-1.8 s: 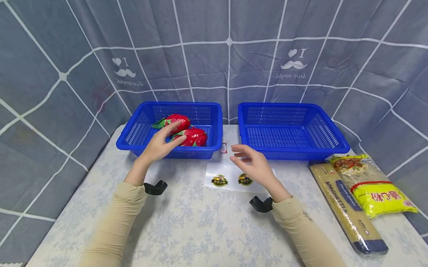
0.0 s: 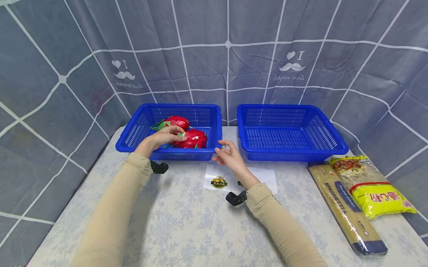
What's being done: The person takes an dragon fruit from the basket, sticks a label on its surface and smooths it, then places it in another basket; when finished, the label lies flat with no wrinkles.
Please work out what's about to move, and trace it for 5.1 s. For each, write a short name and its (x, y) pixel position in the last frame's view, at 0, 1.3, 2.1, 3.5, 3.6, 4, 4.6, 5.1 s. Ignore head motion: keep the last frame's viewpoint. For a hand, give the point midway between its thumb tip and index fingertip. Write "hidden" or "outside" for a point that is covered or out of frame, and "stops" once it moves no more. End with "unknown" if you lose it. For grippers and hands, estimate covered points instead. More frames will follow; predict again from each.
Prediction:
red dragon fruit with green tips: (191, 139) (189, 124) (226, 180) (222, 199) stops
round black and gold label: (241, 182) (241, 182) (241, 182) (241, 182) (241, 182) (244, 180) (245, 180) (247, 172)
left hand: (182, 137) (180, 121) (215, 173) (200, 177) (201, 174) (205, 179) (205, 180) (209, 181)
right hand: (215, 146) (216, 146) (239, 174) (249, 177) (250, 173) (248, 177) (247, 179) (251, 169)

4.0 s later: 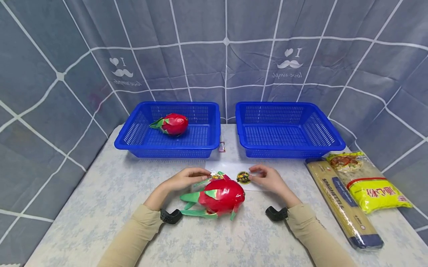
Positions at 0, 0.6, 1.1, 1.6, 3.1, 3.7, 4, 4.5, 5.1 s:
round black and gold label: (244, 177) (245, 177) (247, 169) (235, 187) (230, 192) stops
left hand: (205, 176) (205, 178) (209, 179) (219, 188) (221, 191) stops
right hand: (248, 174) (247, 177) (250, 167) (237, 182) (226, 187) (224, 192) (226, 190) (229, 192) (227, 195)

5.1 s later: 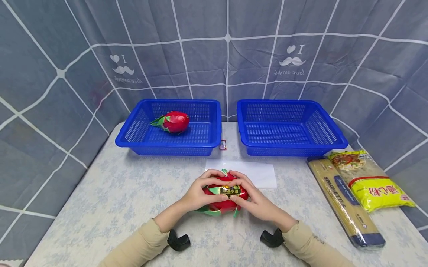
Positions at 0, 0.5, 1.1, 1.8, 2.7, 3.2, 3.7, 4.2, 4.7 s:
red dragon fruit with green tips: (225, 194) (224, 194) (225, 194) (240, 197) (300, 122) (292, 129) (289, 132) (295, 133) (295, 133)
round black and gold label: (231, 191) (231, 190) (233, 191) (251, 186) (309, 117) (299, 125) (296, 129) (300, 130) (300, 130)
left hand: (225, 192) (220, 193) (222, 195) (211, 182) (244, 146) (247, 143) (245, 143) (211, 120) (176, 101)
right hand: (228, 193) (232, 192) (226, 194) (246, 186) (308, 115) (296, 122) (295, 129) (260, 126) (222, 141)

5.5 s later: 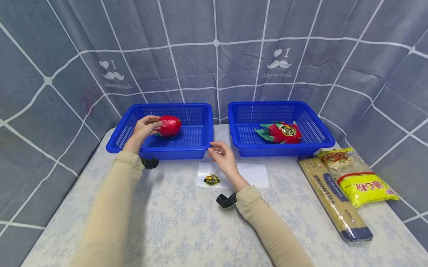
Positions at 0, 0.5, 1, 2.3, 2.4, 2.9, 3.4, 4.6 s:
red dragon fruit with green tips: (167, 126) (168, 126) (168, 129) (224, 186) (226, 190) (226, 195) (225, 196) (224, 202)
left hand: (158, 120) (159, 124) (159, 126) (215, 186) (217, 193) (219, 202) (217, 197) (198, 180)
right hand: (207, 147) (207, 147) (207, 148) (232, 180) (234, 186) (233, 192) (232, 199) (214, 174)

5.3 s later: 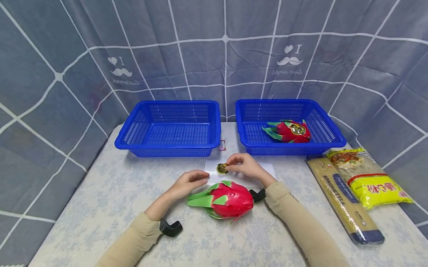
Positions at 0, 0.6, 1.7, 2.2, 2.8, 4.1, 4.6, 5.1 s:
round black and gold label: (223, 168) (239, 196) (237, 202) stops
left hand: (205, 178) (224, 192) (224, 194) (230, 202) (232, 199) (231, 201) (230, 197) (230, 205)
right hand: (224, 168) (236, 189) (235, 201) (234, 201) (239, 205) (233, 200) (236, 198) (238, 206)

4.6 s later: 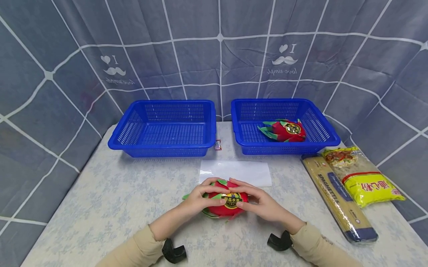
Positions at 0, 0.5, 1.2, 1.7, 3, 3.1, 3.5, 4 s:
red dragon fruit with green tips: (225, 200) (226, 200) (226, 199) (226, 199) (275, 126) (273, 123) (267, 125) (260, 130)
round black and gold label: (232, 200) (233, 200) (233, 198) (232, 198) (286, 125) (283, 122) (270, 123) (258, 127)
left hand: (225, 197) (225, 205) (226, 199) (224, 197) (228, 141) (233, 140) (238, 141) (238, 141)
right hand: (231, 198) (233, 206) (229, 199) (230, 199) (285, 125) (281, 121) (269, 122) (257, 127)

